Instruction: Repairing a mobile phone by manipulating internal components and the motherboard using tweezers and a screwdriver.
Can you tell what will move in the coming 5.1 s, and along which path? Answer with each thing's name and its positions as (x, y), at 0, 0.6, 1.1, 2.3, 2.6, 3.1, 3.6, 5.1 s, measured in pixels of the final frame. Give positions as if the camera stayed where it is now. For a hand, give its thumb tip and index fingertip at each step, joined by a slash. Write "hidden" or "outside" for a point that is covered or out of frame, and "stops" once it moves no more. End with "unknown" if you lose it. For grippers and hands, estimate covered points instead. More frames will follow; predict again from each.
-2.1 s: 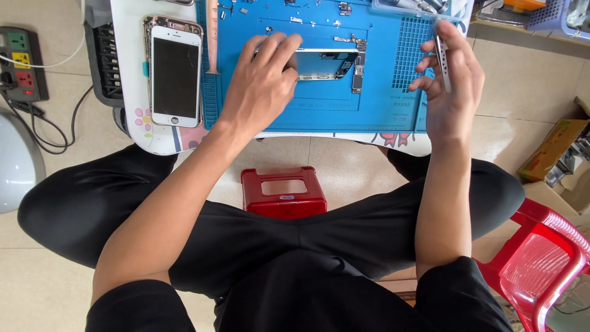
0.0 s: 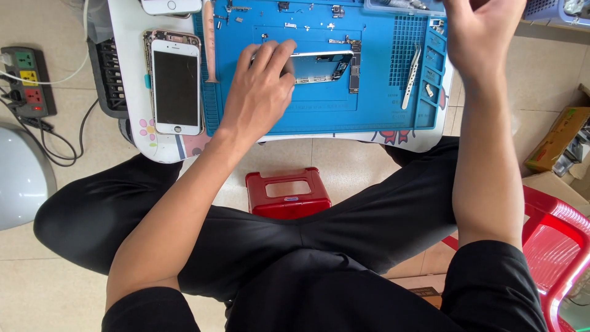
gray precision screwdriver with silver cap: hidden (312, 74) (312, 66) (311, 66) (310, 66) (309, 67) (289, 64) (288, 63)
right hand: outside/(436, 5) (307, 70)/(315, 69) (310, 58)/(319, 57) (309, 59)/(318, 57) (309, 59)/(317, 57) (307, 60)/(317, 58) (290, 47)/(288, 44) (292, 44)/(282, 35)

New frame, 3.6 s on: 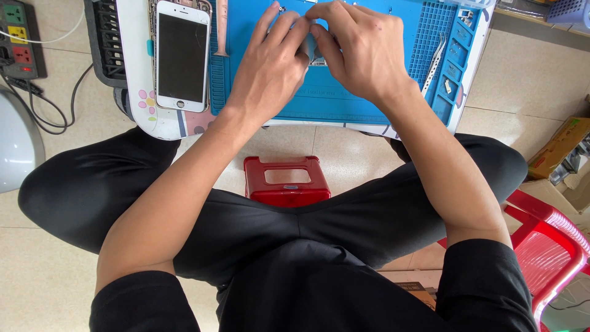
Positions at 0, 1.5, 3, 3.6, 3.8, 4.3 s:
white phone screen assembly with metal backplate: (316, 47) (315, 46) (317, 45) (322, 43) (323, 41) (314, 31)
gray precision screwdriver with silver cap: (311, 41) (309, 39) (341, 29) (341, 74) (328, 76) (320, 67)
left hand: (299, 43)/(297, 52) (298, 48)/(295, 60) (295, 46)/(291, 55) (297, 46)/(284, 61) (294, 49)/(284, 64) (287, 50)/(281, 63)
right hand: (314, 21)/(312, 17) (316, 17)/(306, 6) (324, 33)/(317, 8) (331, 69)/(326, 62) (320, 69)/(312, 62) (322, 67)/(314, 61)

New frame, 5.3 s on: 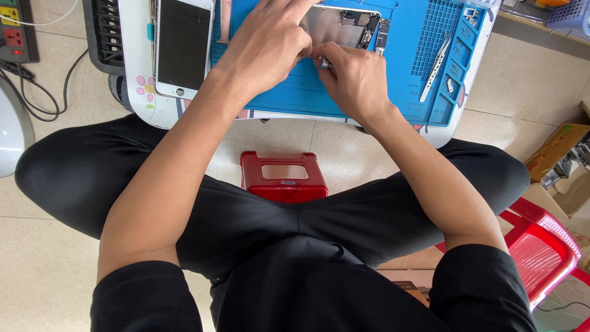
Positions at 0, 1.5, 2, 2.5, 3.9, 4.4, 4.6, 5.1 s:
white phone screen assembly with metal backplate: (323, 28) (328, 54) (327, 54) (326, 52) (328, 41) stops
curved metal tweezers: (435, 69) (435, 69) (435, 69) (435, 69) (451, 21) outside outside outside
left hand: (300, 44)/(298, 54) (300, 66)/(299, 68) (298, 68)/(301, 68) (298, 69)/(302, 65) (307, 48)/(312, 63) (309, 51)/(313, 54) (307, 52)/(314, 51) (309, 53)/(309, 64)
right hand: (326, 61)/(316, 57) outside/(522, 1) outside unknown

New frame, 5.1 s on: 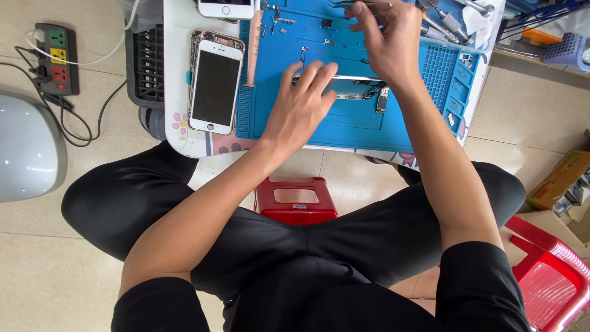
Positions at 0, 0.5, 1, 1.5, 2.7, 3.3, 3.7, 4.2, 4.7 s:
curved metal tweezers: (361, 4) (356, 8) (357, 6) (411, 45) (396, 107) (429, 95) (410, 119) (392, 132) (394, 131)
left hand: (321, 92)/(321, 102) (321, 91)/(322, 101) (321, 91)/(321, 100) (335, 103)/(336, 101) (350, 116)/(344, 112) (355, 117)/(345, 113) stops
right hand: (358, 5)/(350, 7) (349, 10)/(346, 10) (353, 5)/(346, 13) (409, 46)/(396, 38) (397, 107)/(381, 112) (422, 98)/(423, 95) (398, 124)/(392, 116) (374, 131)/(370, 127) (376, 128)/(370, 125)

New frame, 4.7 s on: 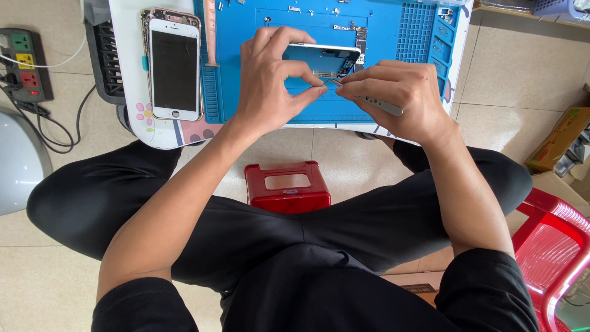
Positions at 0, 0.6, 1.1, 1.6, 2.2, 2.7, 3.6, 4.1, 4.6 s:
curved metal tweezers: (365, 97) (364, 101) (363, 91) (363, 71) (338, 76) (326, 72) (326, 72) (327, 72) (421, 53)
left hand: (330, 87)/(318, 86) (329, 85)/(318, 86) (328, 86)/(318, 86) (323, 83)/(314, 84) (274, 64)/(274, 82) (277, 65)/(274, 81) (275, 63)/(273, 83) (277, 63)/(274, 82) (285, 72)/(284, 73)
right hand: (344, 95)/(338, 93) (343, 96)/(337, 94) (337, 92)/(337, 87) (339, 73)/(334, 81) (321, 74)/(317, 74) (312, 70)/(308, 70) (311, 70)/(309, 70) (313, 69)/(310, 69) (404, 52)/(402, 37)

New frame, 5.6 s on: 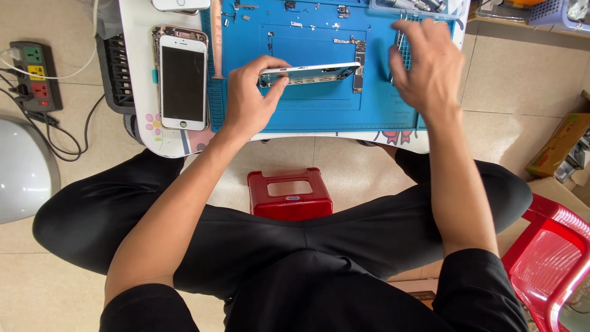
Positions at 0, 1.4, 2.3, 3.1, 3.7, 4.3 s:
gray precision screwdriver with silver cap: hidden hidden (322, 83) (312, 90) (313, 69) (311, 65)
left hand: (288, 76)/(290, 67) (290, 70)/(291, 56) (293, 75)/(292, 60) (292, 75)/(292, 60) (291, 76)/(291, 58) (293, 75)/(285, 52)
right hand: (396, 44)/(399, 28) outside (308, 87)/(317, 79) (308, 77)/(315, 78) (314, 54)/(312, 55) (315, 51)/(312, 50)

